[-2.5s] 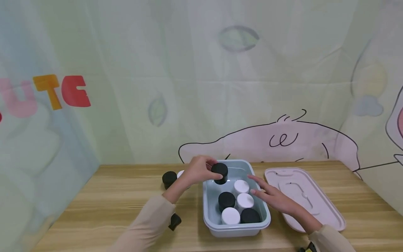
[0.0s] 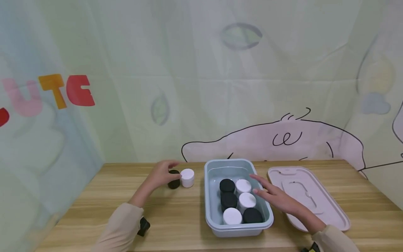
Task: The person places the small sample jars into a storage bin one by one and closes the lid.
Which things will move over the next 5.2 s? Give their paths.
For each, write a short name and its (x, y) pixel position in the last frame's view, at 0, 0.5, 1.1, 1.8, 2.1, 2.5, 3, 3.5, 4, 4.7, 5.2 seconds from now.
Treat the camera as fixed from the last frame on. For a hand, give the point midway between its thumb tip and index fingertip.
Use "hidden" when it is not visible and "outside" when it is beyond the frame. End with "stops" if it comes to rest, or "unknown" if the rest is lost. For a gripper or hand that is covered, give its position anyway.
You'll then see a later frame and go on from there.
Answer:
small black jar: (174, 179) (173, 179) (172, 176) (189, 159) (206, 157) (221, 160) (235, 167) (237, 172) (236, 175) (240, 175) (241, 175)
left hand: (173, 168) (167, 174) (166, 171) (183, 154) (200, 152) (215, 156) (229, 163) (231, 169) stops

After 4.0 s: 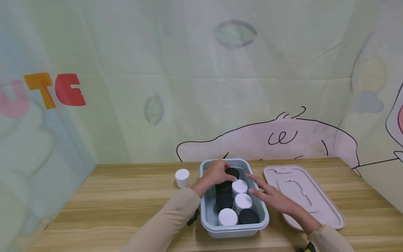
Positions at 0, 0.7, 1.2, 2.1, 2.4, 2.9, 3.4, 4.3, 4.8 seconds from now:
small white jar: (182, 178) (182, 178) (182, 178) (182, 178) (182, 178) (182, 178) (182, 172) (206, 158) (219, 164)
left hand: (226, 172) (226, 172) (225, 170) (178, 168) (175, 172) (177, 176) (177, 169) (200, 155) (213, 161)

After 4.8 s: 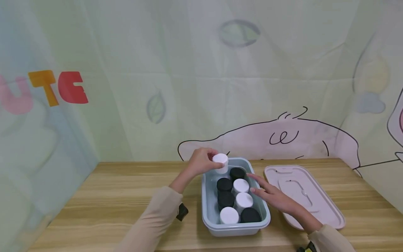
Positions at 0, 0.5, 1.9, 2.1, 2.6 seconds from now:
small white jar: (220, 163) (222, 167) (226, 174) stops
left hand: (214, 160) (216, 165) (214, 174) (213, 174) unknown

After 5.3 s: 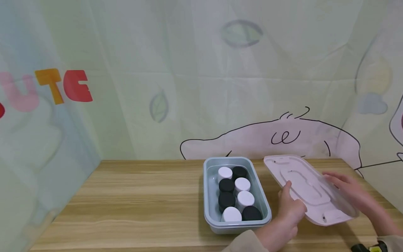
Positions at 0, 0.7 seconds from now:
white plastic bin lid: (307, 188) (290, 179)
right hand: (314, 174) (299, 167)

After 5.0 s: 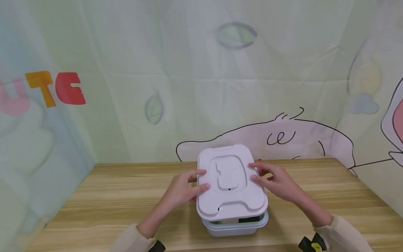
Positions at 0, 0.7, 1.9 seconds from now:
white plastic bin lid: (230, 180) (230, 184) (232, 190)
left hand: (201, 177) (202, 182) (206, 185)
right hand: (242, 170) (241, 174) (241, 180)

